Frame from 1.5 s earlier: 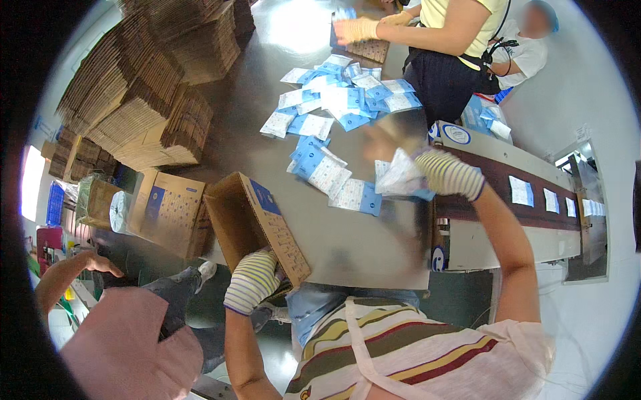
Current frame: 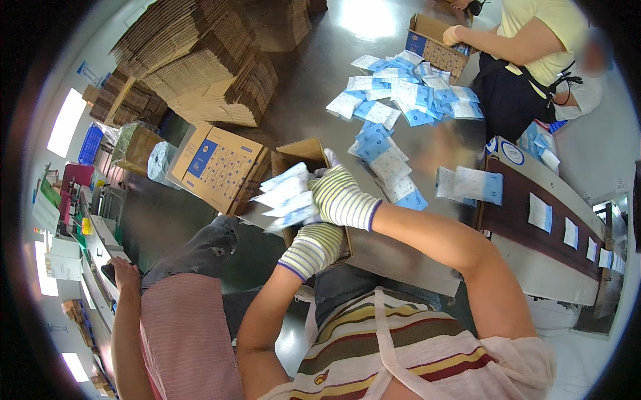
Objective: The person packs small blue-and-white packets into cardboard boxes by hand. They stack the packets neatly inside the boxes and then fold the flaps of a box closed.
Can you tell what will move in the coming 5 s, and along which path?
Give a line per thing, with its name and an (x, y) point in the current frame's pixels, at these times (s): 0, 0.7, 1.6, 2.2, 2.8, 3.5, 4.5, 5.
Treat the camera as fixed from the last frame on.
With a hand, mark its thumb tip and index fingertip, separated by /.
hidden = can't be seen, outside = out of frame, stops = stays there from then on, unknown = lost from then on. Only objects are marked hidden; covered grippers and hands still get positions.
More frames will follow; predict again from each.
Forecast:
brown cardboard box with blue label: (309, 200) (320, 195) (316, 199) (323, 199) (319, 200) (314, 201) (319, 213) (308, 193)
bunch of blue-and-white packets: (288, 197) (308, 233) (312, 246) (310, 243) (312, 242) (317, 240) (335, 242) hidden
bunch of blue-and-white packets: (386, 160) (386, 160) (392, 184) (396, 190) (418, 177) (390, 205) (300, 159) (327, 168)
left hand: (341, 241)/(335, 235) (331, 204)/(331, 203) (324, 213)/(322, 200) (325, 215)/(323, 199) (328, 212)/(326, 199) (331, 212)/(327, 196) (343, 209)/(340, 201) (325, 202)/(331, 181)
right hand: (316, 204)/(310, 175) (332, 263)/(320, 253) (387, 210)/(388, 205) (425, 171)/(429, 157) (426, 176)/(422, 165) (386, 222)/(389, 194) (320, 186)/(320, 135) (333, 279)/(331, 261)

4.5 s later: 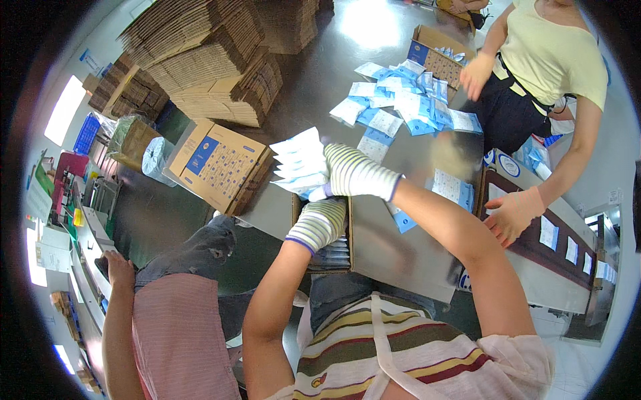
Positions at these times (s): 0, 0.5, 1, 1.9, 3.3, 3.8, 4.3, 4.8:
brown cardboard box with blue label: (322, 218) (321, 198) (322, 71) hidden (369, 7) stops
brown cardboard box with blue label: (218, 164) (218, 164) (219, 152) (310, 180) (325, 176) (308, 198) (312, 182) (311, 176)
bunch of blue-and-white packets: (301, 163) (327, 173) (335, 55) hidden hidden hidden hidden hidden
bunch of blue-and-white packets: hidden hidden hidden (455, 194) (455, 194) (455, 194) (455, 194) (426, 209)
left hand: (342, 215)/(339, 207) (326, 207)/(332, 187) (253, 172)/(243, 145) (244, 214)/(232, 193) (331, 207)/(311, 182) (289, 256)/(286, 244) (313, 247)/(307, 231) (314, 236)/(320, 204)
right hand: (321, 191)/(323, 140) (332, 285)/(330, 266) (304, 101)/(310, 85) (374, 116)/(380, 103) (402, 162)/(423, 136) (321, 202)/(315, 192) (447, 156)/(445, 140) (422, 231)/(423, 202)

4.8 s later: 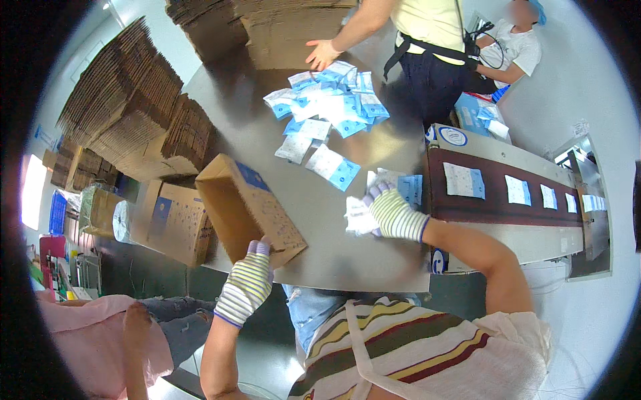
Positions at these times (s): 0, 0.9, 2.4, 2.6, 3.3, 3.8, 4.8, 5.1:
brown cardboard box with blue label: (248, 212) (270, 200) (238, 246) (239, 240) (274, 219) (260, 235) stops
bunch of blue-and-white packets: (373, 208) (272, 214) (258, 269) (260, 264) (280, 237) (274, 254) (291, 277) (289, 281)
bunch of blue-and-white packets: hidden (391, 187) (391, 187) (391, 187) (391, 187) (391, 187) (383, 186) (333, 184)
left hand: (267, 267)/(262, 237) (294, 268)/(293, 236) (243, 254)/(249, 239) (246, 247)/(254, 239) (287, 224)/(277, 214) (262, 236)/(262, 235) (298, 265)/(287, 246) (290, 265)/(280, 249)
right hand: (379, 229)/(372, 200) (292, 230)/(275, 192) (258, 315)/(256, 308) (259, 308)/(263, 301) (313, 268)/(306, 261) (297, 292)/(293, 285) (416, 191)/(407, 166) (352, 182)/(349, 160)

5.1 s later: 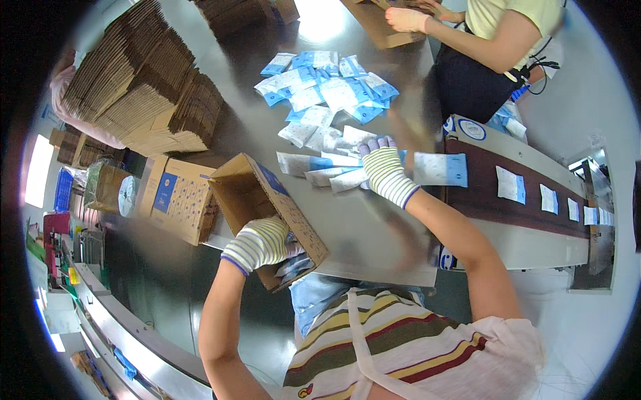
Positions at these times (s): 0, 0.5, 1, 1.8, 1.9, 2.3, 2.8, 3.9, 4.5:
brown cardboard box with blue label: (268, 220) (266, 230) (265, 236) (285, 247) (288, 245) (306, 251) (330, 236) (297, 234) (299, 228)
bunch of blue-and-white packets: (293, 266) (292, 274) (285, 282) (331, 260) (335, 259) (352, 267) (353, 272) hidden hidden
bunch of blue-and-white packets: (346, 168) (348, 148) (341, 172) (316, 196) (324, 185) (249, 207) (268, 207) (302, 229) (312, 237)
left hand: (296, 249)/(287, 232) (291, 248)/(286, 235) (285, 247)/(284, 232) (319, 245)/(318, 229) (320, 241)/(320, 227) (339, 253)/(336, 241) (347, 256)/(335, 255) (293, 230)/(289, 218) (305, 224)/(298, 214)
right hand: (366, 168)/(364, 145) (351, 174)/(350, 150) (351, 196)/(352, 154) (340, 208)/(321, 169) (339, 191)/(333, 162) (257, 229)/(247, 198) (292, 219)/(281, 182) (312, 265)/(314, 259) (339, 289)/(330, 284)

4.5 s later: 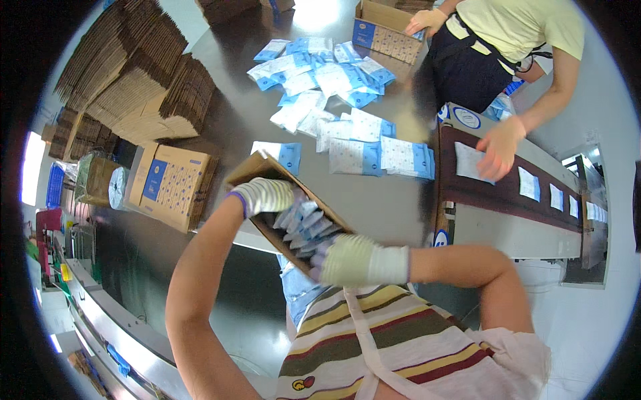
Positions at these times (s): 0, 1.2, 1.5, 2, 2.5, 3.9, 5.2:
brown cardboard box with blue label: (290, 212) (275, 231) (276, 225) (275, 215) (282, 213) (301, 214) (285, 190)
bunch of blue-and-white packets: (303, 222) (297, 245) (299, 243) (299, 237) (303, 238) (311, 250) (285, 209)
bunch of blue-and-white packets: (356, 157) (269, 159) (320, 177) (374, 188) (305, 148) (261, 188) (268, 174)
left hand: (297, 208)/(289, 198) (296, 233)/(284, 218) (297, 225)/(286, 210) (299, 217)/(283, 210) (302, 218)/(291, 210) (320, 227)/(311, 215) (259, 217)/(249, 199)
right hand: (332, 276)/(323, 271) (274, 168)/(274, 149) (334, 181)/(332, 163) (380, 198)/(382, 170) (316, 174)/(306, 125) (247, 189)/(246, 165) (323, 222)/(313, 221)

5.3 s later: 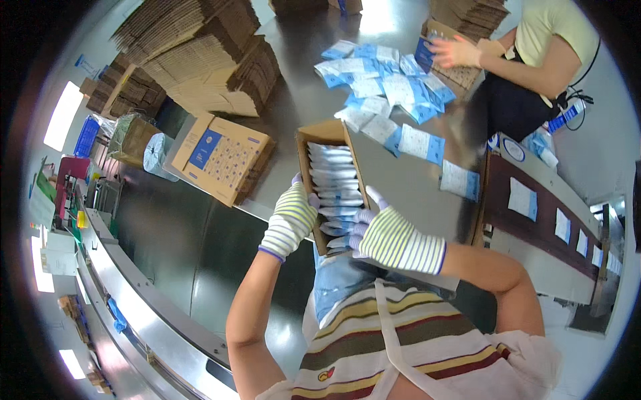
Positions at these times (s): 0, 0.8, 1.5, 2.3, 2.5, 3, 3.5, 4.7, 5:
brown cardboard box with blue label: (333, 187) (324, 15) stops
brown cardboard box with blue label: (220, 157) (217, 153) (211, 163) (348, 196) (347, 198) (336, 199) (325, 183) (310, 165) (331, 198)
bunch of blue-and-white packets: hidden hidden (461, 176) (461, 176) (461, 176) (461, 176) (461, 176) (424, 183) (363, 143)
left hand: (312, 199)/(303, 183) (259, 173)/(250, 142) (244, 163)/(244, 150) (299, 185)/(269, 180) (327, 214)/(297, 176) (307, 211)/(293, 179) (330, 225)/(326, 210) (318, 231)/(324, 207) (337, 234)/(345, 216)
right hand: (367, 227)/(360, 220) (291, 114)/(288, 90) (363, 220)/(361, 195) (438, 139)/(432, 130) (399, 163)/(393, 153) (355, 173)/(359, 165) (351, 208)/(353, 176) (419, 205)/(419, 173) (349, 190)/(342, 140)

